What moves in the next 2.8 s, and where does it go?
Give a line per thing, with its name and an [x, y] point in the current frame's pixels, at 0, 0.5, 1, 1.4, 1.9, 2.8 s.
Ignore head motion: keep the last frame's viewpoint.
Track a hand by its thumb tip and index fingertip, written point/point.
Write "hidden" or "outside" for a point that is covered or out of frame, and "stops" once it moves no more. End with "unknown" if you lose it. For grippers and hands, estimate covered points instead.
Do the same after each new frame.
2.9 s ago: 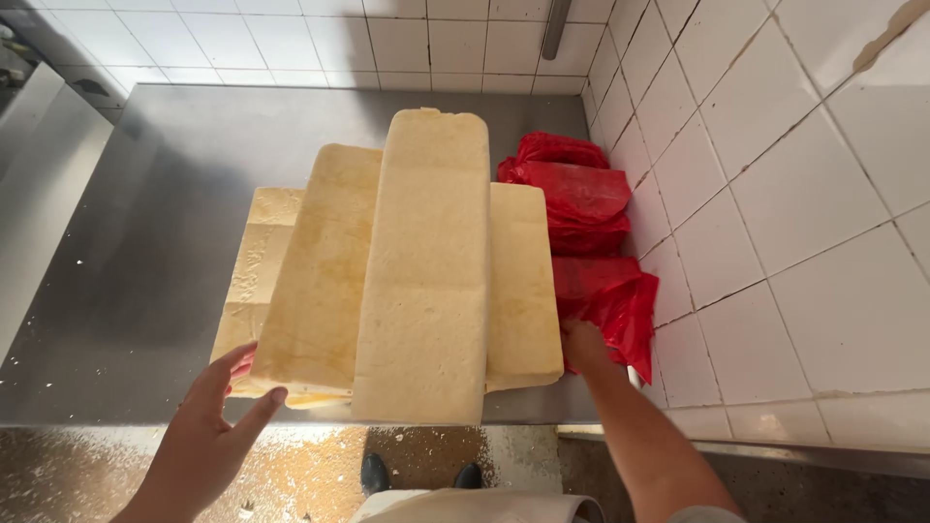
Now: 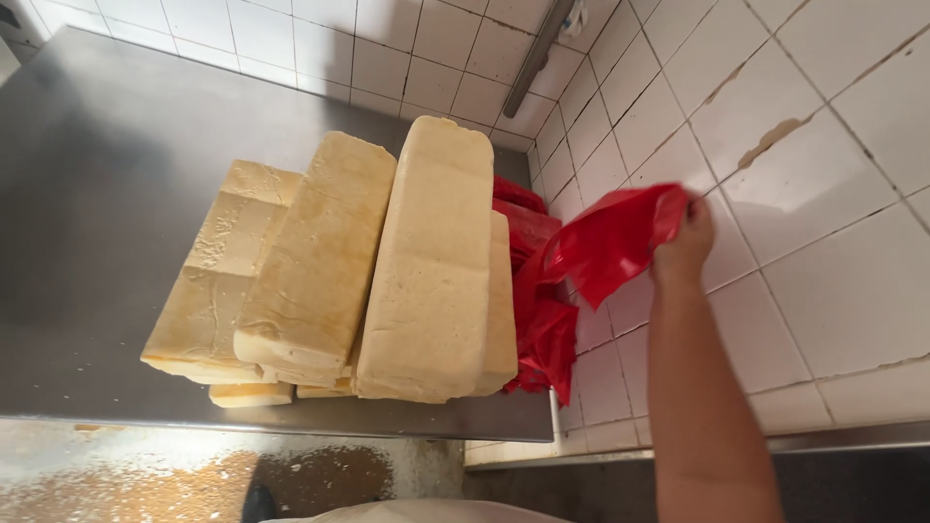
red plastic bag: [610, 244] [607, 189] [590, 188] [579, 197] [521, 169] [333, 211]
right hand: [670, 196]/[667, 196] [703, 117]/[696, 116] [694, 107]/[687, 118] [652, 115]/[647, 129] [557, 223]/[554, 192] [534, 336]/[529, 336]

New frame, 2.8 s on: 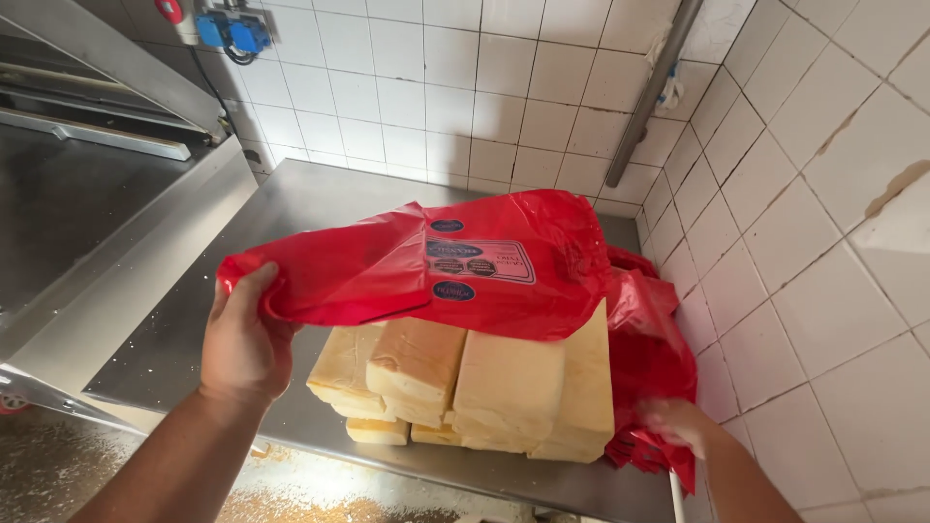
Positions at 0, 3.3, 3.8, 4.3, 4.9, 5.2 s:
red plastic bag: [436, 269] hidden [270, 337] [305, 300] [357, 319] [356, 331]
right hand: [645, 400]/[642, 401] [499, 329]/[517, 322] [523, 304]/[521, 308] [613, 481]/[623, 431] [578, 358]/[551, 353] [537, 346]/[530, 353]

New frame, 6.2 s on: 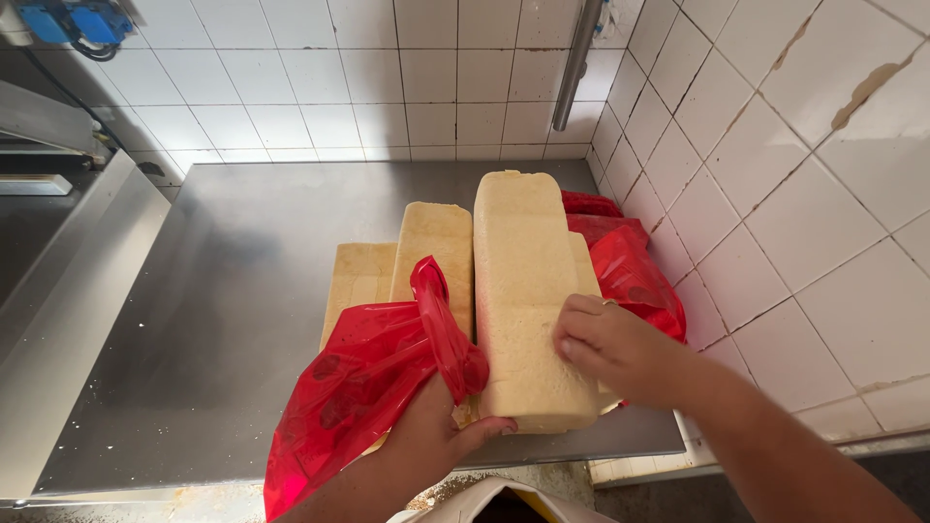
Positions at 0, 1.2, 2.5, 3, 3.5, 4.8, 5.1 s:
pale yellow cheese block: [530, 299] [565, 217] [572, 242] [585, 241] [562, 246] [557, 252] [544, 263]
red plastic bag: [363, 381] [380, 174] [487, 92] [647, 84] [606, 116] [594, 136] [594, 151]
left hand: [514, 420]/[492, 375] [550, 147]/[538, 113] [575, 178]/[582, 121] [613, 155]/[582, 120] [514, 200]/[492, 152] [517, 231]/[500, 186] [498, 258]/[475, 228]
right hand: [558, 342]/[566, 361] [662, 218]/[702, 93] [605, 221]/[659, 117] [708, 56]/[732, 66] [668, 187]/[695, 171] [637, 238]/[687, 205] [608, 255]/[649, 252]

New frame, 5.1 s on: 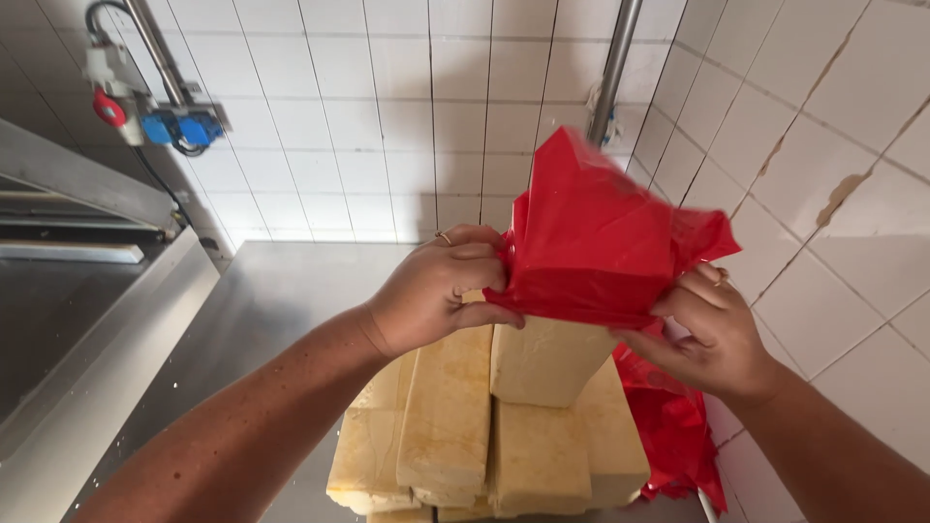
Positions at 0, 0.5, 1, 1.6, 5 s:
pale yellow cheese block: [559, 334] [574, 313] [575, 329] [525, 348] hidden
red plastic bag: [599, 240] [619, 210] [585, 276] [580, 283] [380, 507]
left hand: [519, 325]/[500, 299] [490, 406]/[483, 378] [560, 372]/[508, 264] [434, 409]/[419, 269] outside
right hand: [616, 328]/[652, 326] [566, 416]/[568, 350] [549, 376]/[571, 305] [543, 429]/[544, 376] [694, 492]/[716, 494]

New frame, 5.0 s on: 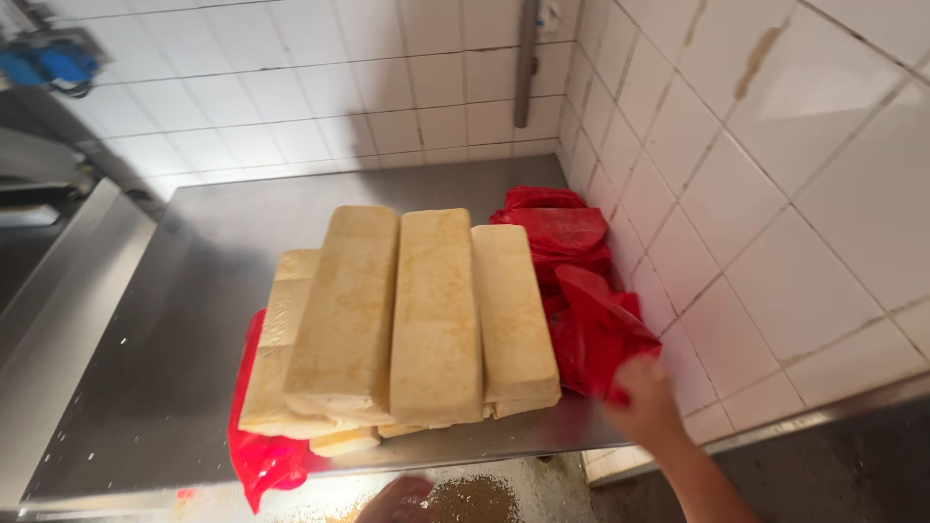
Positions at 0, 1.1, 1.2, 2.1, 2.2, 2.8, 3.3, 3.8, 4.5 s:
yellow cheese block: [436, 312] [436, 312] [436, 312] [436, 312] [436, 312] [436, 312] [414, 320] [398, 326] [414, 273]
red plastic bag: [603, 327] [467, 466] [474, 479] [165, 389] [187, 380] [201, 393] [194, 398] [199, 399] [283, 260]
left hand: [439, 517]/[434, 487] [432, 500]/[438, 477] [435, 490]/[421, 490] [349, 352]/[330, 363] [351, 354]/[333, 363] [345, 356]/[333, 363] [339, 353]/[331, 366] [359, 359]/[338, 363] [390, 189]/[380, 170]
right hand: [600, 398]/[619, 398] [521, 456]/[545, 451] [514, 466]/[528, 464] [449, 272]/[454, 269] [448, 272]/[456, 267] [504, 280]/[498, 281] [478, 384]/[477, 365] [436, 349]/[455, 329] [555, 322]/[540, 307]

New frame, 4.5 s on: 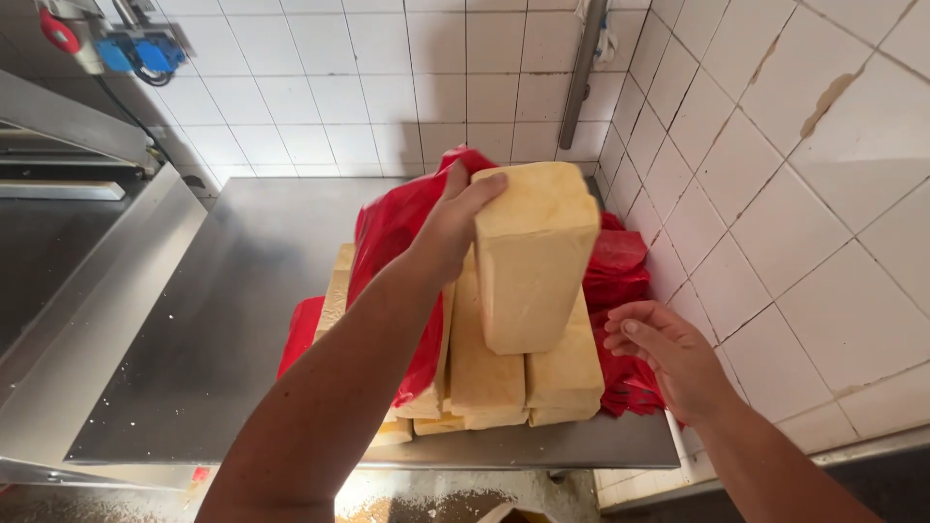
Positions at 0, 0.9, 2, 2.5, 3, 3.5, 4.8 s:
yellow cheese block: [533, 259] [563, 249] [554, 254] [555, 255] [549, 255] [564, 260] [574, 252]
red plastic bag: [400, 240] [412, 246] [399, 263] [400, 263] [395, 266] [403, 280] [415, 272]
left hand: [511, 183]/[492, 167] [540, 168]/[517, 165] [521, 183]/[504, 182] [520, 183]/[505, 180] [515, 186]/[502, 185] [573, 209]/[521, 213] [565, 199]/[524, 215]
right hand: [630, 326]/[615, 310] [579, 309]/[594, 274] [556, 328]/[536, 315] [549, 329]/[538, 322] [567, 328]/[555, 324] [613, 281]/[611, 282] [547, 371]/[529, 347]

